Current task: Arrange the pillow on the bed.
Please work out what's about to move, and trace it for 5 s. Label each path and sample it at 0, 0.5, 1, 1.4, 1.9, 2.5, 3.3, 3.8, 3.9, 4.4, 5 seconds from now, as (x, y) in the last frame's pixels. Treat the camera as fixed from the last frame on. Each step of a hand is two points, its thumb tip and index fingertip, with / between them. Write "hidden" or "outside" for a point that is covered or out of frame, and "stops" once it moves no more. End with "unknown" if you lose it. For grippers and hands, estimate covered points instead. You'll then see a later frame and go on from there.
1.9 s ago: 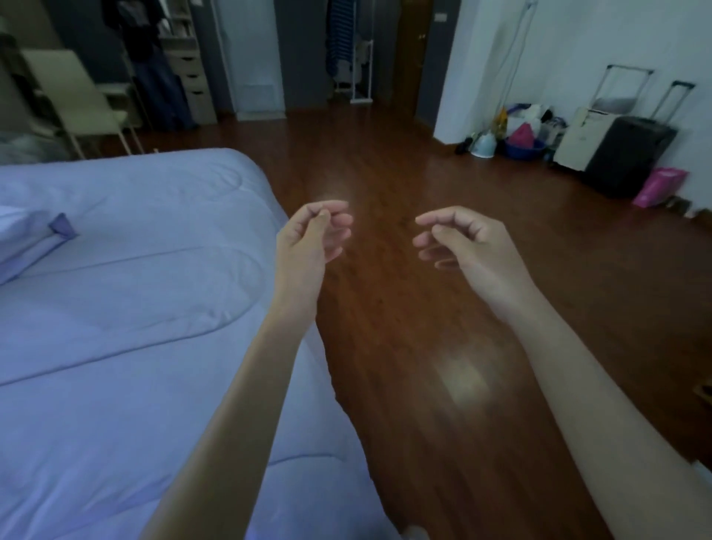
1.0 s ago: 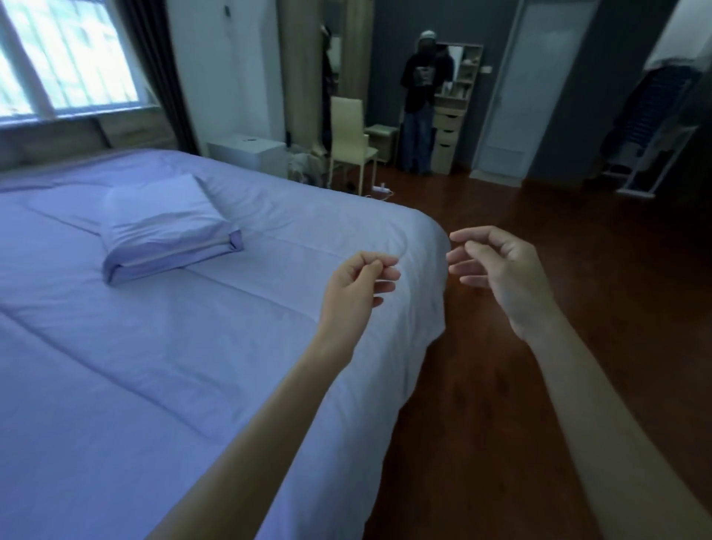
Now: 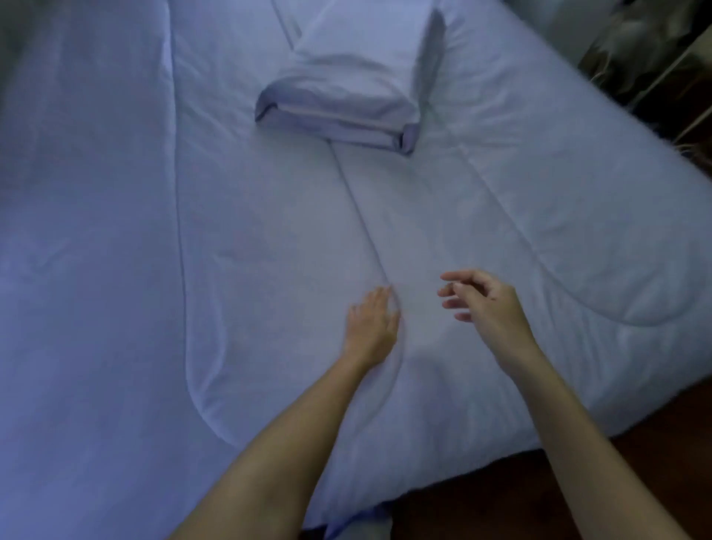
left hand: (378, 316)/(368, 295) (217, 384)/(175, 384) (499, 298)/(481, 276) (526, 292)/(508, 270) (519, 296)/(501, 272) (627, 274)/(598, 253) (598, 335)/(558, 340) (696, 315)/(668, 304) outside outside outside
right hand: (446, 289)/(431, 281) (304, 357)/(297, 326) (610, 293)/(611, 272) (581, 268)/(586, 250) (629, 232)/(642, 223) (697, 212)/(694, 203) (711, 302)/(698, 280) unknown

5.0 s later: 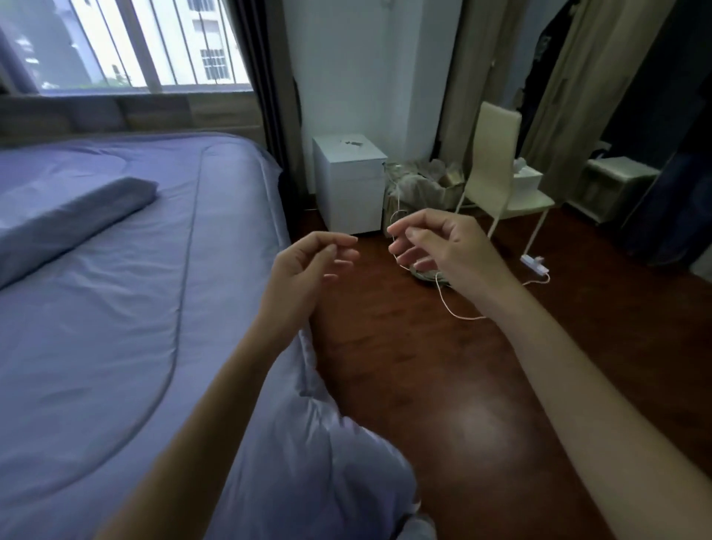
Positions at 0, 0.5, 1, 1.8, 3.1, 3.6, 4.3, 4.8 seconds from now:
left hand: (323, 242)/(344, 237) (361, 153)/(372, 150) (325, 133)/(333, 128) (216, 155)/(216, 151) (183, 309)/(166, 326) (191, 302)/(194, 319) (184, 239)/(169, 245) (194, 236)/(177, 245)
right hand: (404, 226)/(385, 230) (410, 139)/(399, 139) (355, 109)/(347, 109) (252, 110)/(246, 111) (198, 238)/(193, 239) (186, 260)/(167, 260) (184, 199)/(179, 199) (178, 207)/(166, 207)

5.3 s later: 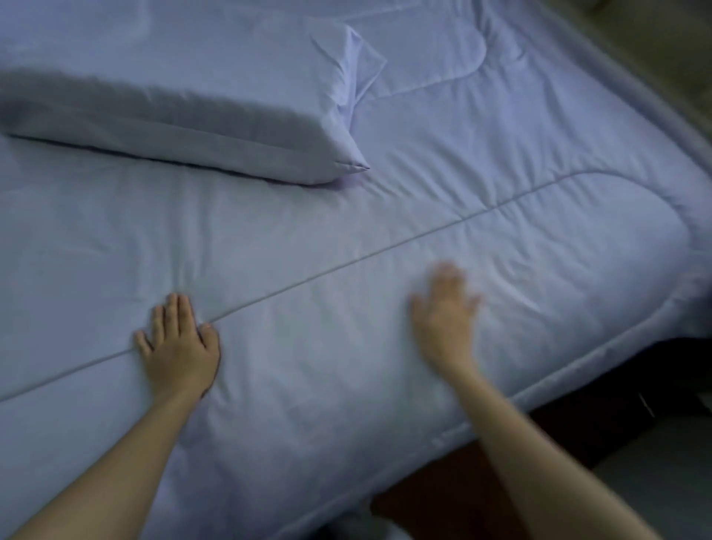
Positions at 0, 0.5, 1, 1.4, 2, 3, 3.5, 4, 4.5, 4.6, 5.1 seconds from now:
lavender pillow: (189, 89) (189, 89) (189, 89) (189, 89) (189, 89) (189, 89) (189, 89) (189, 89) (189, 89) (189, 89) (224, 97)
left hand: (205, 327)/(177, 305) (362, 288)/(340, 268) (421, 239)/(393, 219) (414, 237)/(384, 220) (419, 233)/(388, 215) (161, 420)/(117, 468) (47, 467)/outside (53, 471)/outside (250, 342)/(217, 333) (281, 326)/(247, 315) (274, 328)/(236, 319)
right hand: (411, 297)/(432, 268) (479, 278)/(476, 251) (635, 203)/(645, 200) (433, 195)/(419, 177) (702, 212)/(709, 232) (401, 194)/(417, 172) (226, 383)/(184, 378) (186, 428)/(145, 422) (354, 348)/(322, 331) (408, 373)/(378, 373) (316, 154)/(328, 167)

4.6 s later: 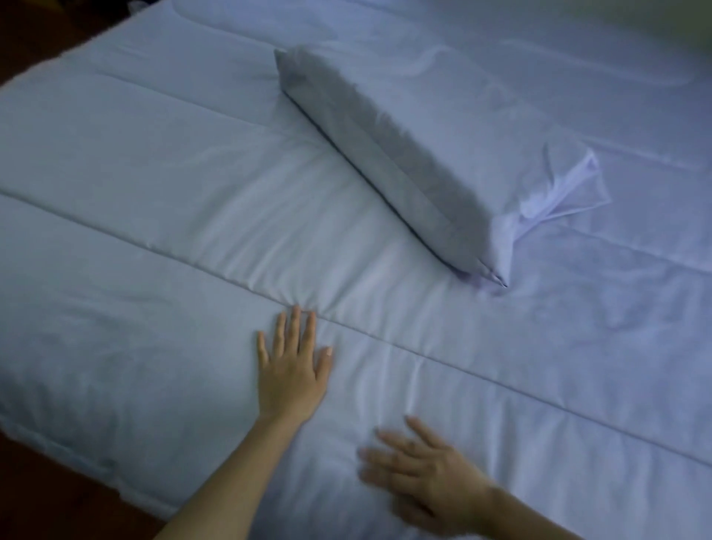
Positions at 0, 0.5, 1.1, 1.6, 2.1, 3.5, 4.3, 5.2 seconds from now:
lavender pillow: (439, 150) (436, 146) (433, 152) (436, 146) (413, 327) (467, 204) outside (613, 147)
left hand: (323, 351)/(309, 319) (319, 347)/(301, 314) (330, 347)/(304, 307) (331, 352)/(305, 315) (313, 266)/(293, 269) outside/(346, 17) unknown
right hand: (386, 500)/(361, 470) (471, 239)/(474, 255) (482, 209)/(481, 233) (483, 199)/(484, 207) (338, 507)/(344, 517) outside unknown

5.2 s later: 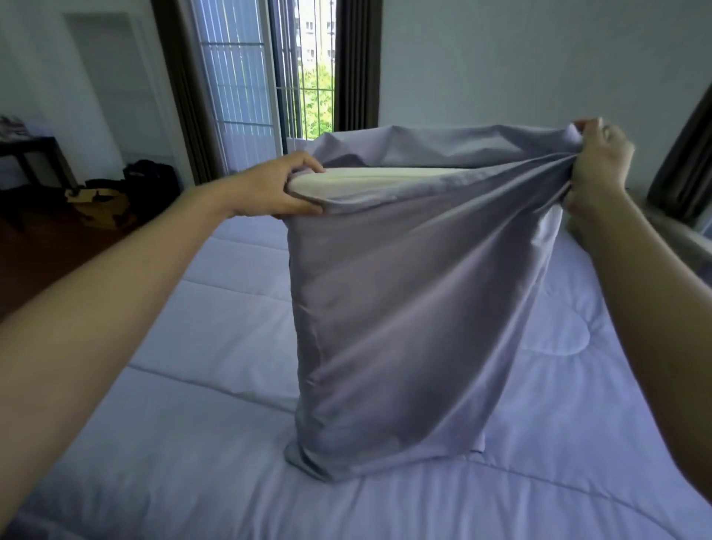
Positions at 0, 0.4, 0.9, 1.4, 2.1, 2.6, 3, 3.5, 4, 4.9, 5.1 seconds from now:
lavender pillow: (414, 295) (390, 279) (412, 366) (430, 434) (442, 478) (442, 478) (442, 478) (442, 478) (436, 463) (487, 444) (582, 402)
left hand: (310, 209)/(311, 183) (274, 102)/(263, 111) unknown
right hand: (580, 122)/(561, 127) (475, 279)/(481, 268) unknown

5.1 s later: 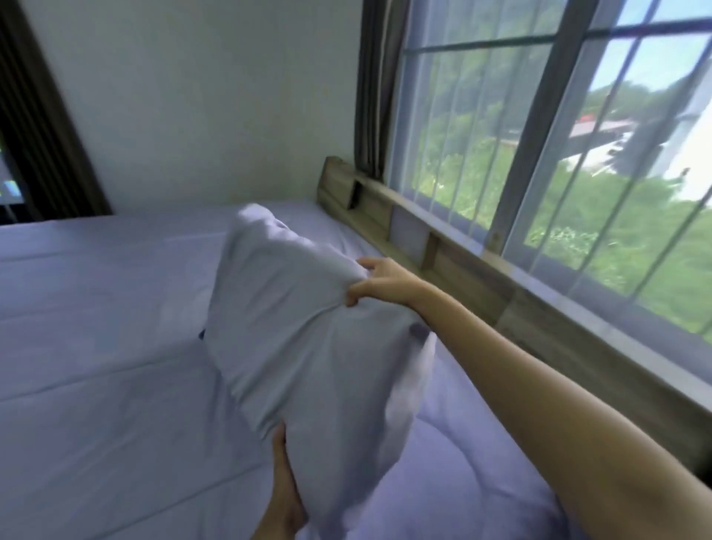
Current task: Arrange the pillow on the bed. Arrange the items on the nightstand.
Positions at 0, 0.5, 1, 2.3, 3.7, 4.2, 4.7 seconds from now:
lavender pillow: (317, 356) (466, 261) (476, 314) (532, 341) hidden hidden hidden
right hand: (344, 296)/(344, 274) (491, 223)/(482, 207) (512, 290)/(506, 271) outside outside outside unknown

